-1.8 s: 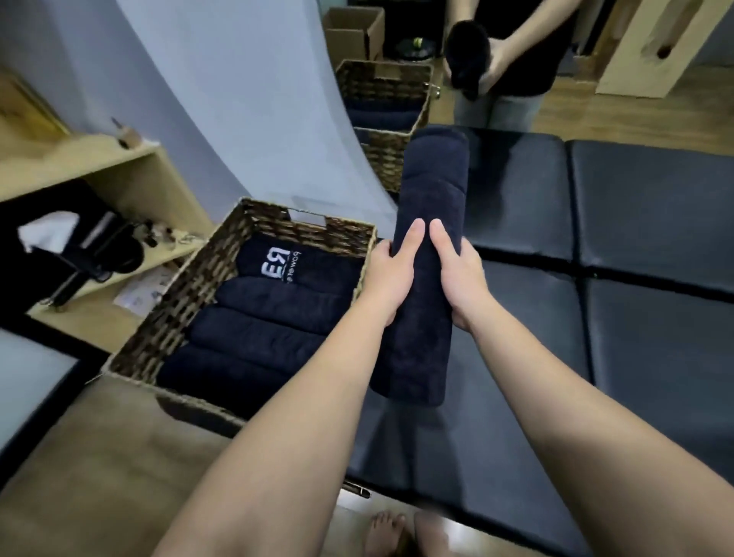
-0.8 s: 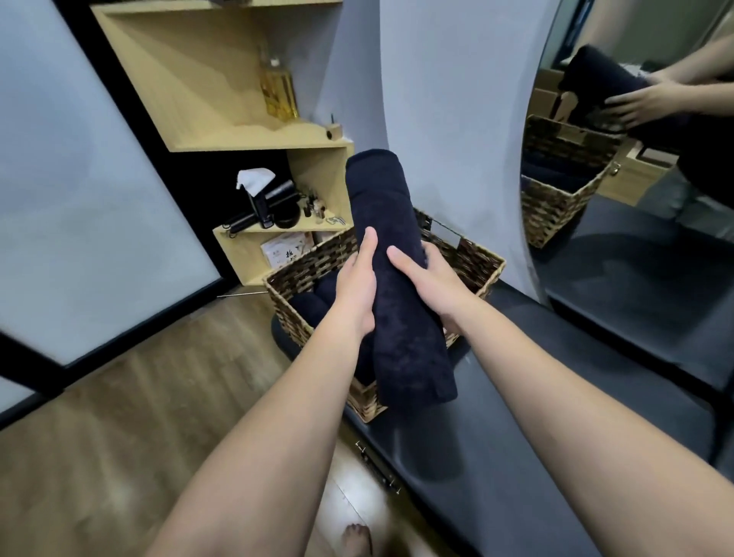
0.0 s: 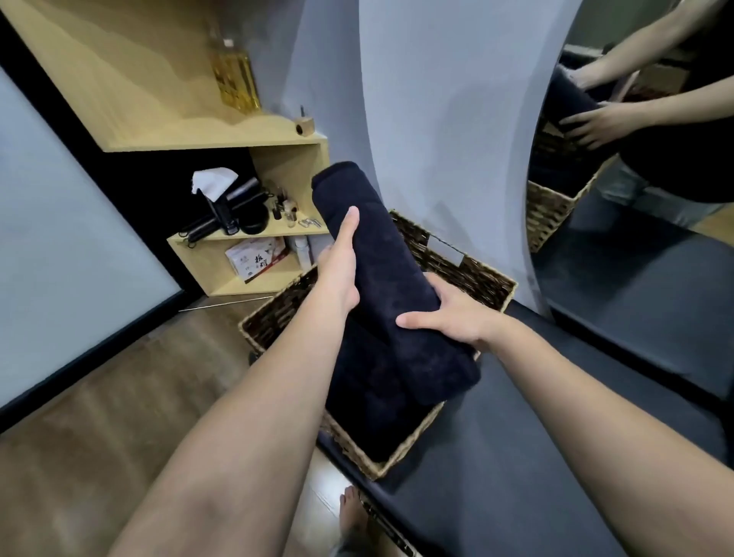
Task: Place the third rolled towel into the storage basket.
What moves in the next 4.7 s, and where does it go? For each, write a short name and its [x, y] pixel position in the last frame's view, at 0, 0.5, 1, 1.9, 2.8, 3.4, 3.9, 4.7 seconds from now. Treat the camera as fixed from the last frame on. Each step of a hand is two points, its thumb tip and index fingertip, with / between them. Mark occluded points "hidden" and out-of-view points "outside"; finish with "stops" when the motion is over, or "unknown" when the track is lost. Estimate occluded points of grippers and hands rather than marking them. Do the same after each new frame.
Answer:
rolled dark navy towel: [392, 284] [418, 253] [422, 262] [422, 259] [448, 278] [446, 278] [459, 278] [457, 270]
left hand: [368, 209]/[371, 234] [385, 217]/[388, 233] [394, 225]/[383, 250] [384, 203]/[384, 237] [417, 232]/[398, 262] [421, 238]/[393, 261] [436, 232]/[407, 253] [438, 235]/[416, 226]
right hand: [398, 322]/[402, 284] [435, 282]/[436, 248] [437, 294]/[439, 262] [431, 300]/[449, 272] [452, 306]/[475, 285] [468, 247]/[471, 249] [478, 235]/[477, 256] [486, 241]/[486, 260]

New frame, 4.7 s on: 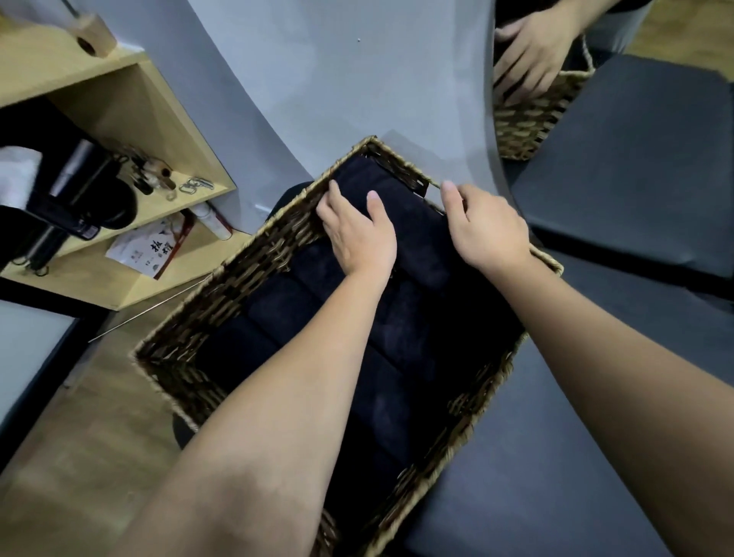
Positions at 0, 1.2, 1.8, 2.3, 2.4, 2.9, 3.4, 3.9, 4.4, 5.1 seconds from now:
rolled dark navy towel: [413, 235] [425, 236] [426, 231] [423, 241] [424, 241] [426, 244] [425, 235] [426, 240] [424, 239] [416, 240]
left hand: [371, 192]/[332, 182] [497, 316]/[476, 246] [481, 322]/[476, 237] [454, 270]/[435, 208] [457, 268]/[438, 210] [418, 277]/[424, 196] [403, 257]/[419, 173] [381, 254]/[418, 156] [365, 240]/[392, 173] [359, 241]/[377, 186]
right hand: [447, 187]/[450, 211] [504, 255]/[508, 257] [491, 312]/[513, 252] [478, 325]/[514, 235] [477, 321]/[514, 245] [451, 313]/[517, 216] [452, 301]/[506, 230] [458, 319]/[511, 210] [458, 321]/[501, 213] [467, 315]/[484, 229]

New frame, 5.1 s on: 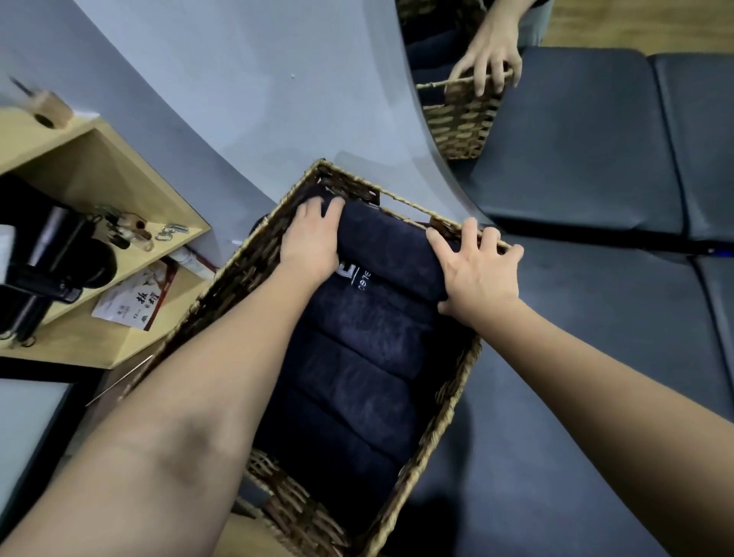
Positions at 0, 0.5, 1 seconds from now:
left hand: [327, 255]/[335, 202] [332, 255]/[333, 194] [356, 260]/[344, 198]
right hand: [437, 307]/[437, 224] [432, 311]/[442, 225] [422, 306]/[440, 225]

